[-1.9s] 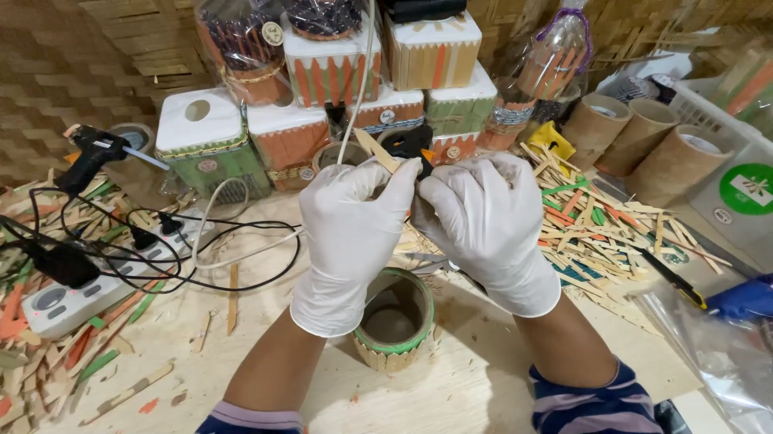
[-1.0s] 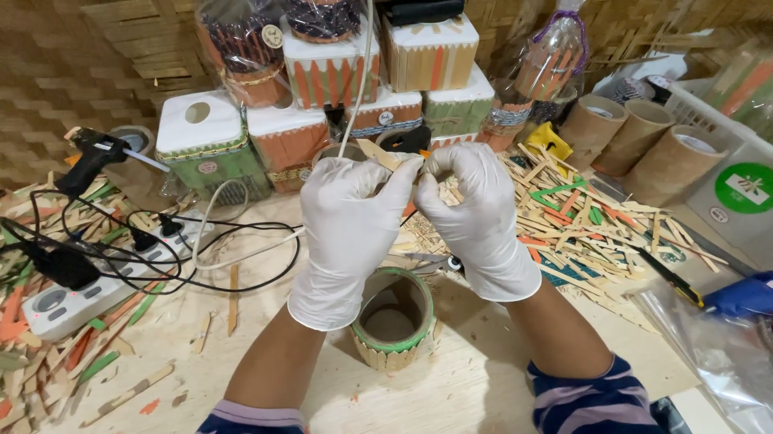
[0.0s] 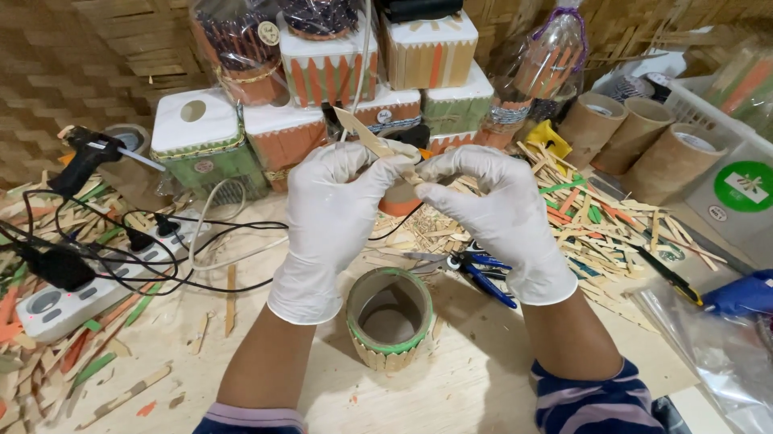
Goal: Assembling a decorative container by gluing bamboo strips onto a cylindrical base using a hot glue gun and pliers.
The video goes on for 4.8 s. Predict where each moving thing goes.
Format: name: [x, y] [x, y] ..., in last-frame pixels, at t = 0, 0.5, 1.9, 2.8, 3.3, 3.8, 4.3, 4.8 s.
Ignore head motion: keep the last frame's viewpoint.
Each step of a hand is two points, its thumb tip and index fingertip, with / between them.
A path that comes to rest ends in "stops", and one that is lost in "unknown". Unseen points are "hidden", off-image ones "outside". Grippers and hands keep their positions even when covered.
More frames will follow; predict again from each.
pointed bamboo strip with one orange side: [379, 148] [386, 151] [390, 137] [426, 126] [416, 103] [447, 109] [460, 113] [461, 120]
blue-handled pliers: [481, 272] [481, 272] [481, 272] [499, 230] [462, 163] [467, 143] [475, 156] [479, 163]
left hand: [402, 158]/[398, 152] [415, 166]/[410, 160] [386, 142]/[403, 161] [411, 160]/[417, 162] [415, 156]/[401, 135] [437, 172]/[426, 163] [446, 181]/[436, 166] [443, 190]/[434, 178]
right hand: [414, 188]/[418, 175] [421, 194]/[422, 190] [526, 259]/[531, 252] [496, 248]/[503, 214] [457, 197]/[437, 173] [463, 196]/[447, 178] [463, 199]/[448, 194] [464, 208]/[458, 191]

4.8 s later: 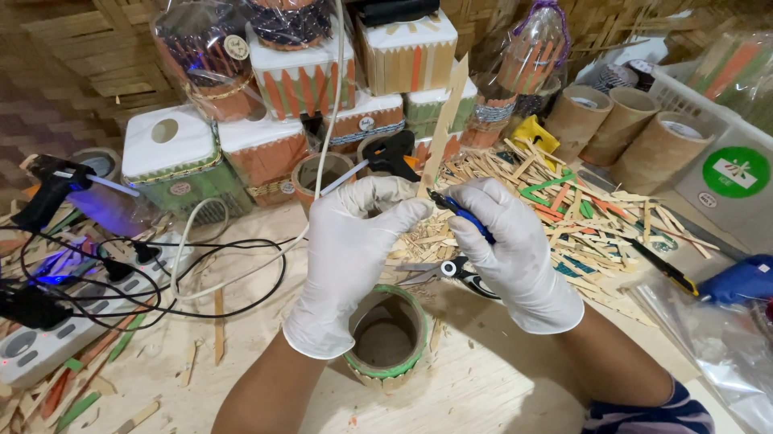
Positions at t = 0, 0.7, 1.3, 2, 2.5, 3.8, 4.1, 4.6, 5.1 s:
pointed bamboo strip with one orange side: [443, 129] [455, 148] [395, 172] [395, 186] [291, 159] [425, 199] [437, 214] [407, 174] [425, 188]
blue-handled pliers: [460, 212] [460, 215] [436, 228] [441, 233] [548, 134] [477, 222] [469, 219] [488, 183] [456, 210]
left hand: [429, 203]/[420, 191] [431, 207]/[422, 198] [408, 187]/[399, 177] [414, 194]/[414, 192] [307, 171]/[320, 176] [441, 217]/[433, 204] [451, 236]/[443, 226] [409, 193]/[406, 182] [431, 206]/[416, 188]
right hand: [453, 220]/[446, 201] [457, 230]/[451, 196] [433, 241]/[431, 217] [440, 258]/[445, 210] [549, 148]/[527, 145] [430, 240]/[445, 241] [422, 253]/[432, 249] [449, 201]/[452, 189] [467, 218]/[444, 212]

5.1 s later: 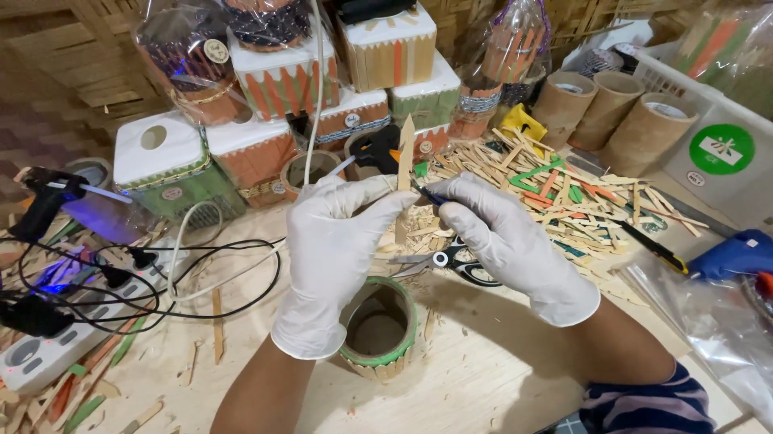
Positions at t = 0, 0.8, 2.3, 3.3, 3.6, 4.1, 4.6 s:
pointed bamboo strip with one orange side: [405, 178] [411, 183] [415, 203] [275, 122] [293, 114] [401, 164] [430, 154]
blue-handled pliers: [436, 199] [444, 200] [457, 212] [433, 277] [456, 289] stops
left hand: [412, 196]/[397, 179] [419, 205]/[405, 182] [422, 219]/[418, 205] [282, 126]/[289, 123] [299, 133]/[309, 128] [372, 162]/[378, 152] [422, 201]/[410, 179]
right hand: [447, 206]/[426, 202] [453, 208]/[432, 203] [447, 223]/[437, 205] [429, 298]/[431, 274] [425, 283]/[435, 253] [406, 140]/[405, 146] [437, 124]/[442, 135]

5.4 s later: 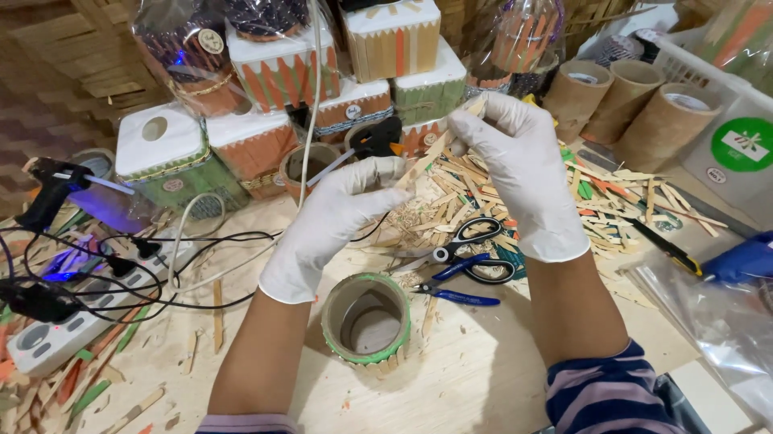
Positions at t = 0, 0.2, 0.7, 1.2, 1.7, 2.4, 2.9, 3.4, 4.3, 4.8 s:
pointed bamboo strip with one orange side: [438, 145] [441, 150] [433, 149] [428, 151] [420, 150] [440, 152] [431, 159] [415, 161] [353, 109] [363, 104]
left hand: [417, 195]/[416, 166] [395, 177]/[407, 167] [410, 191]/[402, 167] [403, 186]/[393, 165] [394, 177]/[379, 159] [403, 191]/[403, 176] [411, 205]/[404, 191] [393, 192]/[391, 180] [347, 151]/[335, 136] [357, 152]/[346, 135]
right hand: [444, 114]/[442, 125] [456, 113]/[453, 125] [448, 117]/[447, 125] [449, 121]/[446, 131] [449, 128]/[446, 136] [446, 129]/[447, 133] [429, 138]/[430, 142] [416, 148]/[410, 141] [371, 170]/[407, 133] [395, 168]/[402, 133]

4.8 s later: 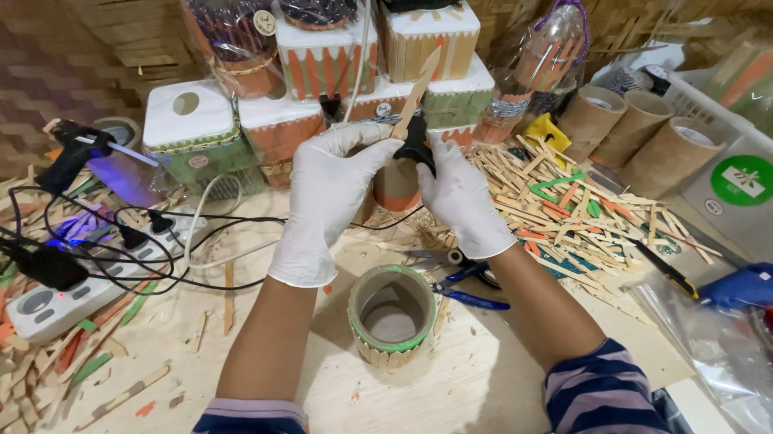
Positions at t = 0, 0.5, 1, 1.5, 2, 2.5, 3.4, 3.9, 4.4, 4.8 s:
pointed bamboo strip with one orange side: [414, 99] [342, 53] [363, 70] [385, 75] [392, 79] [391, 78] [390, 81] [391, 81] [390, 79] [385, 84]
black hot glue gun: [414, 140] [446, 91] [461, 109] [465, 120] [465, 125] [463, 125] [464, 125] [464, 126] [462, 128] [457, 128]
left hand: [402, 145]/[393, 127] [347, 111]/[334, 95] [369, 124]/[361, 107] [385, 138]/[372, 118] [390, 139]/[380, 121] [388, 141]/[376, 120] stops
right hand: [422, 168]/[431, 134] [450, 131]/[448, 100] [456, 146]/[443, 167] [466, 155]/[454, 179] [461, 157]/[455, 179] [462, 158]/[455, 177] [460, 157]/[449, 169] [461, 160]/[449, 170] [460, 164]/[453, 174] [451, 158]/[454, 152]

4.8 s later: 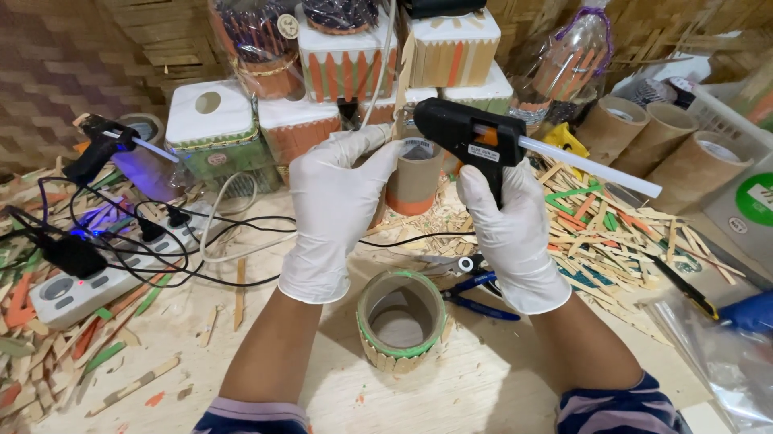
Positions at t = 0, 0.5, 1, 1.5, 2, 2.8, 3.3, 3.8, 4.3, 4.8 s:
pointed bamboo strip with one orange side: [402, 89] [375, 70] [395, 78] [410, 104] [487, 190] [510, 202] [416, 300] [403, 315] [381, 330] [380, 332]
black hot glue gun: [472, 135] [456, 126] [436, 132] [425, 144] stops
green-rimmed cardboard cylinder with bamboo strips: [401, 321] [401, 321] [401, 321] [401, 321] [401, 321] [398, 315] [370, 304] [393, 320] [383, 321] [383, 325]
left hand: [404, 151]/[391, 126] [380, 136]/[365, 115] [394, 142]/[379, 121] [412, 145]/[404, 126] [490, 244]/[479, 225] [424, 385]/[403, 340] [389, 350]/[375, 319] [396, 352]/[389, 321] [362, 342]/[378, 324] [370, 344]/[375, 324]
right hand: [465, 165]/[468, 158] [459, 155]/[460, 122] [439, 165]/[451, 142] [431, 169]/[430, 128] [477, 228]/[472, 201] [490, 235]/[495, 219] [416, 324]/[424, 304] [418, 326]/[422, 313] [408, 333]/[406, 320] [408, 334]/[405, 319]

